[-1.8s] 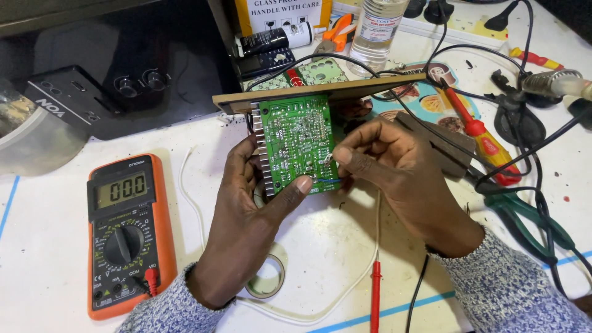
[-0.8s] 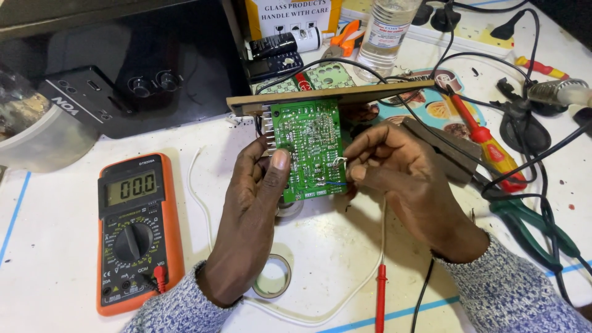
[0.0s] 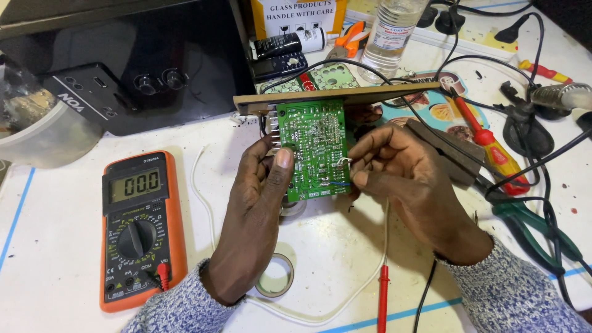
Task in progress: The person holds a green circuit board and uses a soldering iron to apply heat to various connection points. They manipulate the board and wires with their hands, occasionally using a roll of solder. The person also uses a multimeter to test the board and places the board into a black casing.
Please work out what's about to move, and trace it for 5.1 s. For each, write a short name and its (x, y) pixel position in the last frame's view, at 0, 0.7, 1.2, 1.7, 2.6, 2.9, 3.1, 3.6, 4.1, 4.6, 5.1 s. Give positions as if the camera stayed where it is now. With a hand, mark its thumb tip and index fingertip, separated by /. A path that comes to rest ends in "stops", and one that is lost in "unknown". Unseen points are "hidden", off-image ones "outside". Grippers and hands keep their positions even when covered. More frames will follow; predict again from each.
green circuit board with attached black panel: (313, 139) (312, 139) (310, 138) (309, 139) (310, 137) (302, 131) (299, 129) (301, 131) (300, 136) stops
left hand: (283, 154)/(288, 130) (280, 155)/(286, 130) (302, 170)/(285, 130) (280, 157)/(284, 129) (273, 150)/(294, 137) (262, 141)/(285, 135) (260, 137)/(282, 132) (262, 138)/(287, 128) (262, 140)/(287, 129) (264, 141)/(285, 124) (321, 173)/(279, 132)
right hand: (355, 175)/(355, 157) (345, 183)/(356, 156) (348, 181)/(355, 155) (353, 168)/(355, 157) (353, 166)/(350, 155) (335, 155)/(339, 152) (328, 149)/(333, 144) (332, 168)/(335, 161) (333, 174)/(339, 167) (339, 176)/(346, 173) (341, 168)/(345, 171)

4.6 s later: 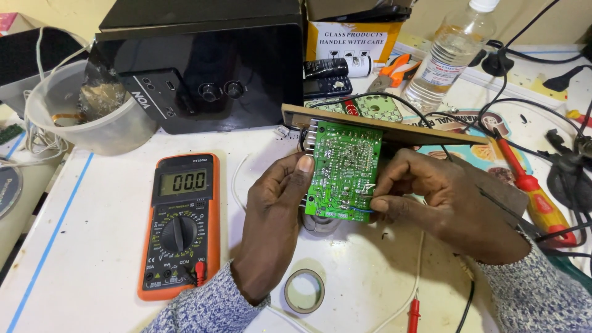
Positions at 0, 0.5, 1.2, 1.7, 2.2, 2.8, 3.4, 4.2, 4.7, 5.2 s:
left hand: (308, 163)/(326, 148) (361, 201)/(319, 154) (361, 194)/(314, 152) (361, 196)/(316, 155) (360, 195)/(315, 153) (363, 194)/(315, 153) (364, 193)/(315, 152) (365, 190)/(314, 151) (362, 190)/(316, 153) (306, 158)/(311, 148)
right hand: (374, 205)/(380, 203) (377, 197)/(380, 201) (376, 194)/(391, 179) (376, 192)/(369, 192) (368, 186)/(366, 191) (374, 190)/(370, 192) (380, 201)/(376, 180) (377, 191)/(377, 178) (377, 186)/(378, 172) (393, 172)/(393, 162)

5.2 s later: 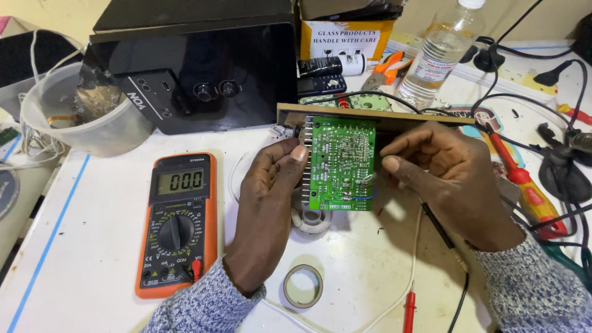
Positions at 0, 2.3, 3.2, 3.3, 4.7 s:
green circuit board with attached black panel: (341, 154) (343, 165) (343, 197) stops
spool of solder: (311, 217) (311, 217) (292, 215) (279, 193) (266, 201)
soldering iron: outside outside (435, 275) (426, 275) (421, 277)
left hand: (301, 152)/(306, 143) (325, 243)/(304, 161) (304, 227)/(298, 172) (294, 206)/(280, 167) (288, 169)/(291, 167)
right hand: (386, 164)/(386, 155) outside (445, 290)/(429, 252) (430, 285)/(422, 261) (419, 284)/(413, 264)

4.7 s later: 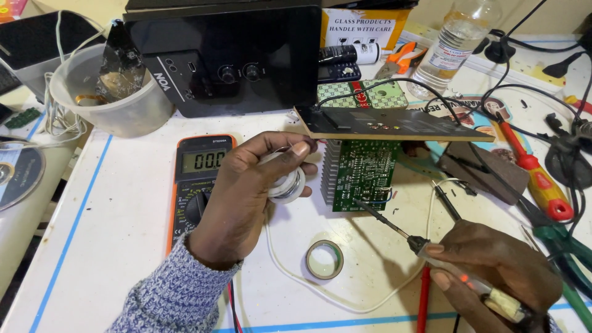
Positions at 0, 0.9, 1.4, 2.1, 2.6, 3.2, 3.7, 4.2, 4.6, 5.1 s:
spool of solder: (283, 179) (351, 264) (360, 269) (286, 195) (289, 213) hidden hidden hidden hidden hidden
soldering iron: (435, 256) (460, 242) (464, 253) (526, 265) outside outside outside outside stops
left hand: (305, 148)/(307, 146) (403, 278)/(393, 272) (408, 275)/(403, 278) (309, 185)/(303, 191) (301, 210)/(291, 156) (325, 196)/(313, 193) (320, 195)/(309, 204) (311, 199)/(310, 198) (326, 202)/(316, 192) (348, 215)/(325, 223)
right hand: (433, 263)/(427, 243) (433, 290)/(451, 252) (461, 315)/(448, 271) (513, 252)/(520, 236) unknown

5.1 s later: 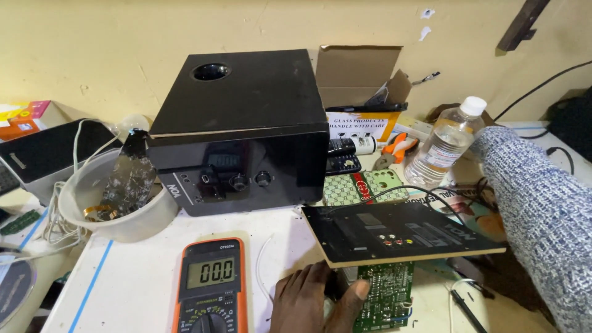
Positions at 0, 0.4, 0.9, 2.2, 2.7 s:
green circuit board with attached black panel: (387, 270) (387, 270) (387, 270) (387, 270) (370, 279)
left hand: (362, 279)/(340, 288) (338, 286)/(319, 284) (345, 282)/(324, 286) (305, 302)/(284, 233) (289, 235)/(313, 218)
right hand: (422, 108)/(415, 105) (441, 117)/(439, 113) (406, 121)/(406, 119) (403, 123)/(400, 121) (417, 125)/(414, 121)

